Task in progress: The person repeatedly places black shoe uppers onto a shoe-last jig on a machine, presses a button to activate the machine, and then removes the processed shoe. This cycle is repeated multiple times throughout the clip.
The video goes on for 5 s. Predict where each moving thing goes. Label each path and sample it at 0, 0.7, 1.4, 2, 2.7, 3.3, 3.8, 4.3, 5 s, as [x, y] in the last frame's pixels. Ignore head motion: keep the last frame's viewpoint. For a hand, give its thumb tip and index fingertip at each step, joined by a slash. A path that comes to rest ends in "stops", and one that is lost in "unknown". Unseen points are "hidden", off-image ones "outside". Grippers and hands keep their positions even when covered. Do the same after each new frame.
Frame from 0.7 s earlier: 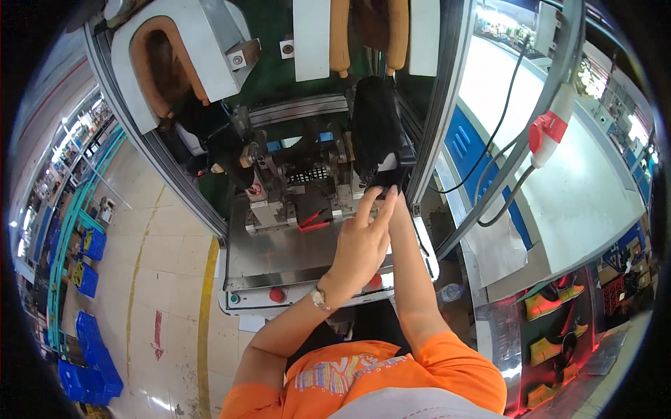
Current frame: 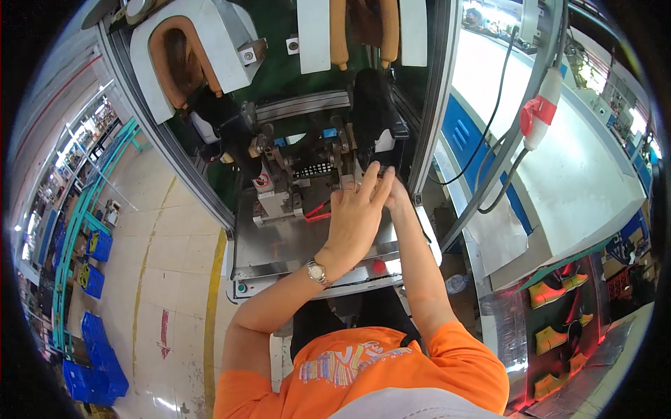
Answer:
black shoe upper: [375, 117] [378, 118] [376, 103] stops
black shoe upper: [222, 128] [222, 128] [220, 132] [357, 225] [568, 303] [559, 311] [553, 305] stops
black shoe upper: hidden hidden hidden [573, 339] [573, 339] [573, 339] [588, 320] [581, 295] [348, 239]
left hand: [372, 206]/[389, 172] [382, 208]/[396, 173] [181, 110]/[181, 103] [382, 173]/[387, 165] [439, 246]/[449, 233] [239, 276]/[253, 282] [238, 281]/[247, 287] [332, 291]/[344, 297] [346, 257]/[344, 236]
right hand: [376, 168]/[373, 166] [378, 175]/[375, 169] [426, 257]/[443, 238] [352, 282]/[401, 220] [568, 311]/[566, 318] [555, 327]/[560, 327] [571, 316]/[573, 325] [591, 353]/[584, 329] [406, 234]/[387, 227]

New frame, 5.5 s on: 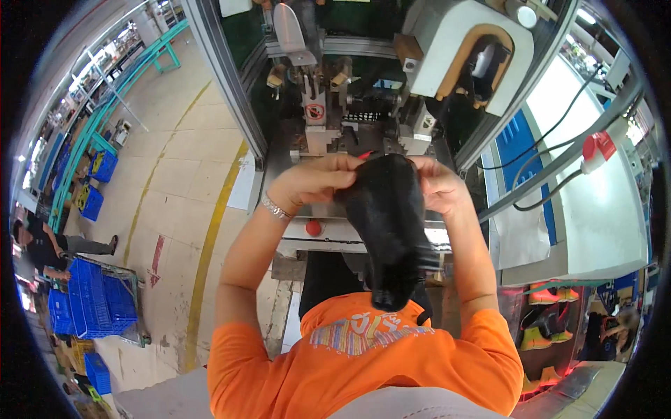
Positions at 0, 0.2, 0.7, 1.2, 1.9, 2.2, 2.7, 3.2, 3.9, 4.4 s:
black shoe upper: [388, 225] [378, 226] [308, 73] [322, 50] [320, 56] [319, 36] [309, 51] [315, 47] stops
left hand: [359, 176]/[378, 170] [327, 179]/[349, 164] [262, 51]/[268, 38] [278, 32]/[282, 25] [289, 79]/[284, 76] [295, 71]/[296, 41] [288, 94]/[298, 61] [300, 96]/[309, 65] [311, 97]/[313, 66] [307, 99]/[313, 65]
right hand: [428, 187]/[391, 173] [424, 193]/[414, 188] [344, 46]/[341, 40] [338, 23]/[337, 17] [348, 79]/[340, 75] [328, 106]/[325, 99] [328, 97]/[323, 96] stops

